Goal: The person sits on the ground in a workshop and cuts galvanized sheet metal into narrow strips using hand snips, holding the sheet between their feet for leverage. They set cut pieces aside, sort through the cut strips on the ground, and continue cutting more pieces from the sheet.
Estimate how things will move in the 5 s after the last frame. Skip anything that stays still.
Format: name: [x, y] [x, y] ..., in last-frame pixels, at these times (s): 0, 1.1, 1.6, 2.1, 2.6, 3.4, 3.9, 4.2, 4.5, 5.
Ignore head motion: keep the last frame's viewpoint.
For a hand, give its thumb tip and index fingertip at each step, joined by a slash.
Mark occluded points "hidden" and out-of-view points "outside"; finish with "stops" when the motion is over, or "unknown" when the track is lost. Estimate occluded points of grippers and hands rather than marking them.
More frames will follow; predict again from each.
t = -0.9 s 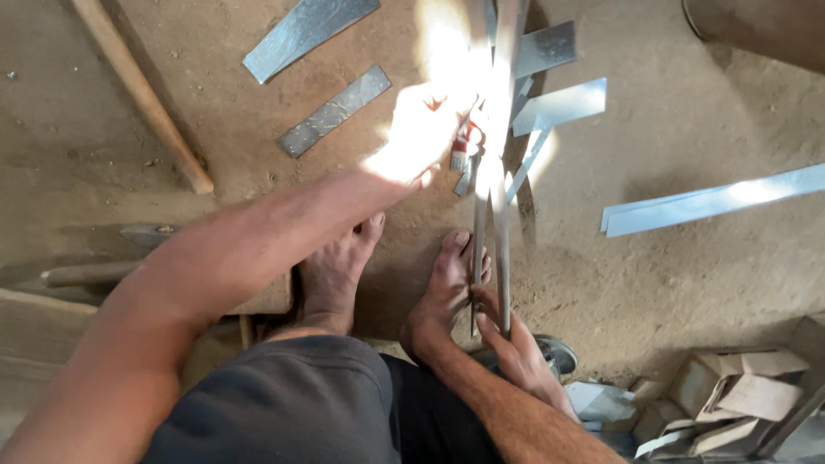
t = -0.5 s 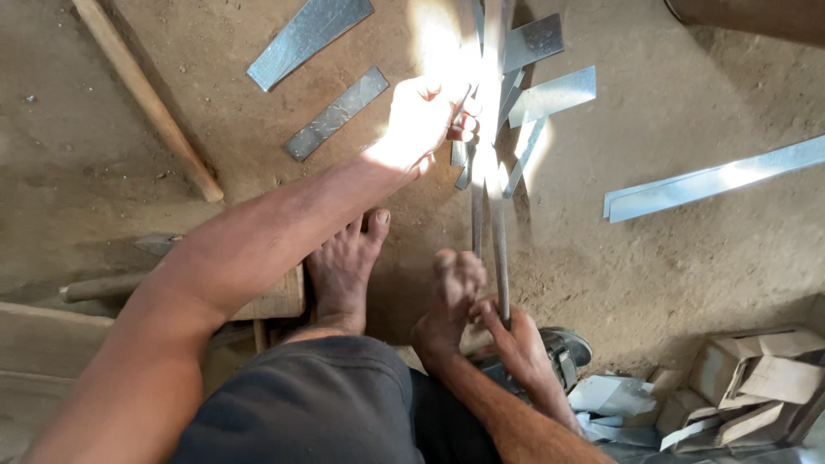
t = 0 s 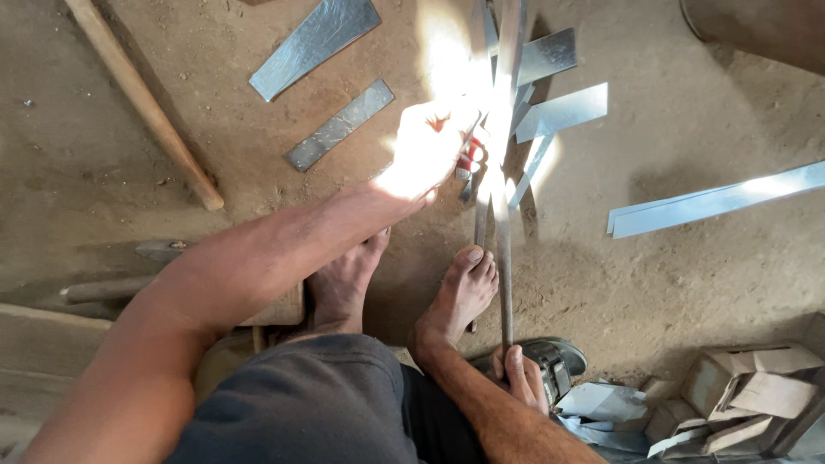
long-handled metal shears: [499, 155] [505, 139] [498, 151] [496, 150] [494, 152] [496, 152] [510, 151] [502, 149] [508, 156] [503, 151]
folded metal strip loop: [470, 133] [465, 138] [462, 131] [460, 124] [466, 108] [469, 102] [474, 102] [465, 98] [470, 109] [412, 93]
left hand: [474, 109]/[483, 121] [469, 117]/[478, 128] [462, 123]/[464, 131] [466, 122]/[468, 131] [467, 105]/[470, 116] [463, 102]/[464, 110] [472, 100]/[473, 106] [461, 96]/[464, 103] [459, 99]/[464, 106] [403, 103]/[413, 108]
right hand: [521, 352]/[504, 380] [491, 284]/[468, 300] [507, 338]/[485, 359] [504, 340]/[486, 364] [502, 340]/[489, 368] [503, 334]/[494, 366] [510, 321]/[497, 354] [499, 323]/[490, 358] [501, 317]/[490, 351] [483, 296]/[474, 318]

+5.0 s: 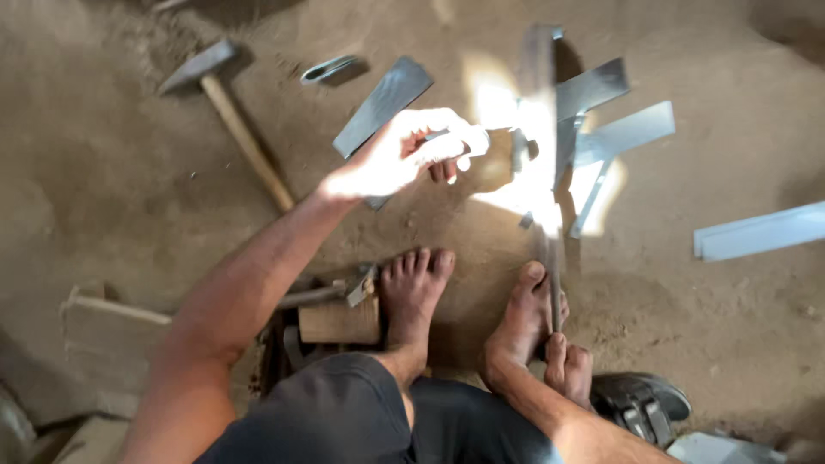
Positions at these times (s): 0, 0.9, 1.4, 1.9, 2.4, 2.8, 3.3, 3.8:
long-handled metal shears: [545, 187] [520, 195] [534, 208] stops
folded metal strip loop: [462, 142] [288, 107] stops
tapered galvanized metal strips: [383, 103] [382, 99] [388, 105] [480, 203] [471, 193] [380, 178] [490, 250] [480, 246]
left hand: [454, 152]/[464, 154] [387, 107]/[369, 72] [385, 107]/[375, 94] [472, 206]/[477, 189] [455, 198]/[450, 199] [371, 185]/[362, 182] [496, 256]/[504, 255] [496, 264]/[495, 186]
right hand: [553, 325]/[546, 349] [551, 309]/[565, 316] [549, 260]/[552, 253] [515, 208]/[514, 181] [486, 188]/[486, 191] [478, 236]/[485, 222] [468, 313]/[513, 211] [503, 292]/[588, 202]

